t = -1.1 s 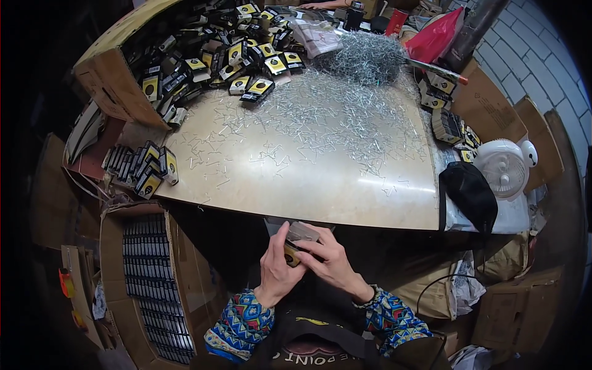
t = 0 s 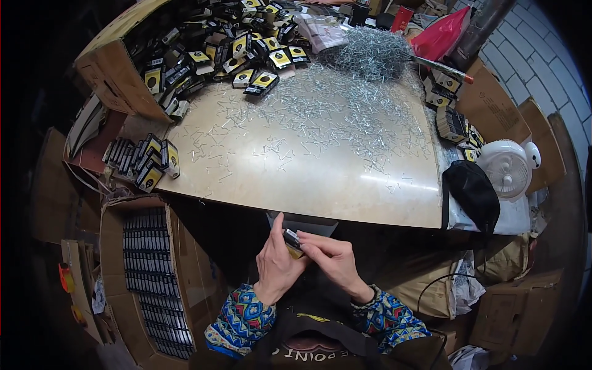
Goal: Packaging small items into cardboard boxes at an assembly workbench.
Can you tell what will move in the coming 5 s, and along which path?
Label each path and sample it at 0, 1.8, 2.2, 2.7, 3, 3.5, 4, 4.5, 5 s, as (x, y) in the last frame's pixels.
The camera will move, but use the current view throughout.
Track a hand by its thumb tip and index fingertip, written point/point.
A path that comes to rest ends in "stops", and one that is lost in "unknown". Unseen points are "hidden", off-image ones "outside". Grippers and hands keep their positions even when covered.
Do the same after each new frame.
small black and yellow box: (293, 243) (287, 240) (259, 208) (182, 160) (175, 159) stops
small black and yellow box: (263, 84) (263, 84) (263, 84) (263, 84) (263, 84) (263, 84) (274, 76) (273, 133) (247, 260)
bunch of paper clips: hidden hidden hidden hidden (223, 142) (275, 129) (321, 152) (305, 158) (313, 184)
left hand: (308, 248)/(280, 214) (297, 247)/(283, 229) (259, 211)/(243, 192) (191, 167)/(149, 158) (180, 176)/(148, 168) (260, 95)/(249, 85) (278, 82)/(266, 65) (269, 126)/(269, 125) (225, 240)/(239, 236)
right hand: (303, 250)/(302, 234) (295, 244)/(293, 232) (281, 214)/(275, 204) (186, 129)/(188, 131) (205, 173)/(203, 148) (263, 159)/(261, 139) (340, 167)/(340, 150) (299, 167)/(298, 145) (303, 181)/(293, 162)

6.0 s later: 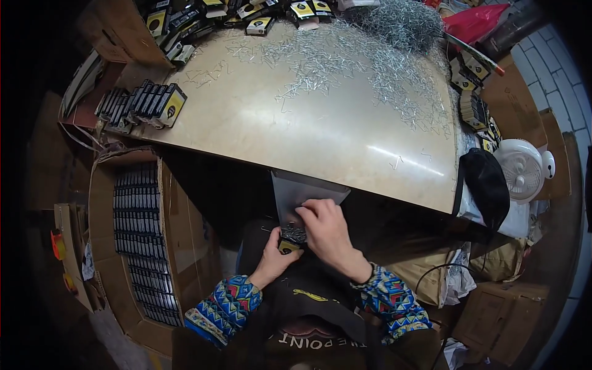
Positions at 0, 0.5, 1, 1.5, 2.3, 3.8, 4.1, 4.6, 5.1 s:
small black and yellow box: (290, 242) (280, 254) (298, 213) (292, 201) (288, 195) (284, 200) (292, 208) (290, 207) (299, 202)
bunch of paper clips: (293, 232) (281, 249) (306, 207) (295, 193) (292, 188) (288, 193) hidden hidden hidden
left hand: (301, 249)/(291, 229) (290, 262)/(280, 238) (305, 232)/(280, 194) (304, 214)/(284, 183) (304, 209)/(277, 169) (295, 214)/(273, 177) (299, 213)/(287, 192) (300, 209)/(285, 192) (308, 207)/(289, 178)
right hand: (309, 225)/(299, 213) (295, 260)/(286, 246) (321, 204)/(320, 198) (312, 200)/(311, 183) (329, 193)/(324, 191) (305, 214)/(305, 196) (293, 217)/(295, 196) (298, 208)/(298, 192) (312, 201)/(311, 188)

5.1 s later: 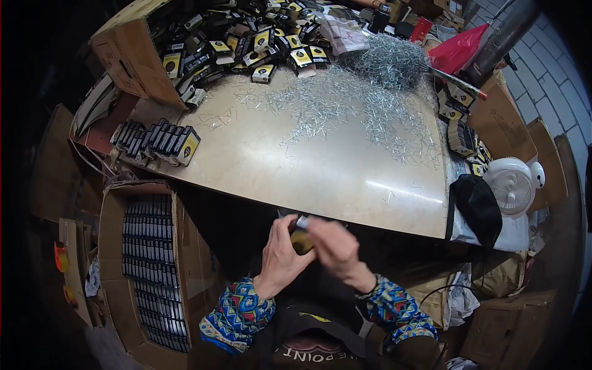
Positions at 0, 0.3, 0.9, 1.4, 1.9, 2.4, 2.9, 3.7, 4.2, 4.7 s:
small black and yellow box: (302, 237) (360, 177) (258, 168) (238, 159) (218, 150) (200, 141) stops
small black and yellow box: (263, 73) (263, 73) (263, 73) (261, 72) (270, 82) (253, 220) (295, 279) (280, 276) (286, 260) (290, 254)
bunch of paper clips: hidden hidden hidden (322, 127) (348, 154) (342, 180) (306, 204) (283, 275) hidden hidden
left hand: (310, 242)/(292, 216) (314, 238)/(301, 206) (260, 169)/(248, 151) (269, 79)/(255, 76) (253, 102)/(259, 74) (235, 195)/(250, 194) (292, 269)/(293, 263) (287, 287)/(273, 261) (297, 266)/(278, 241) (296, 259)/(285, 242)
right hand: (313, 236)/(312, 225) (370, 188)/(377, 173) (288, 184)/(282, 160) (311, 147)/(311, 133) (360, 161)/(362, 147) (346, 172)/(348, 152) (293, 219)/(294, 198) (303, 284)/(296, 272) (297, 268)/(294, 255) (298, 258)/(298, 247)

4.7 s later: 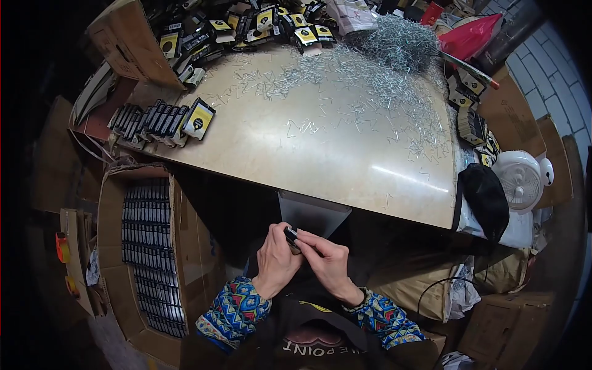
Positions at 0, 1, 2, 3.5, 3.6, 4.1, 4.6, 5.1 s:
small black and yellow box: (291, 239) (212, 110) hidden (206, 124) stops
small black and yellow box: (306, 37) (306, 37) (295, 32) (298, 260) (297, 262) (292, 260) (293, 259) (287, 250)
bunch of paper clips: hidden (369, 106) (341, 140) (303, 251) (301, 254) (293, 249) (293, 255) (287, 252)
left hand: (298, 244)/(287, 225) (222, 106)/(222, 85) (282, 70)/(281, 58) (297, 256)/(296, 248) (297, 259)/(296, 249) (305, 268)/(295, 247) (299, 265)/(288, 247) (301, 259)/(282, 229)
right hand: (300, 242)/(301, 231) (351, 122)/(352, 105) (357, 150)/(358, 136) (321, 221)/(317, 203) (304, 218)/(305, 191) (311, 258)/(300, 245) (302, 273)/(291, 259) (309, 250)/(306, 241)

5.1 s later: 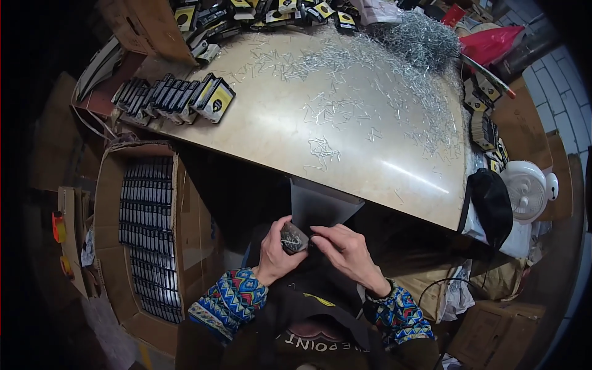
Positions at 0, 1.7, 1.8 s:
small black and yellow box: (293, 240) (318, 200) (318, 201)
left hand: (306, 249)/(289, 217) (327, 218)/(305, 177) (327, 218)/(306, 177)
right hand: (317, 241)/(315, 231) (333, 208)/(334, 193) (334, 209)/(334, 193)

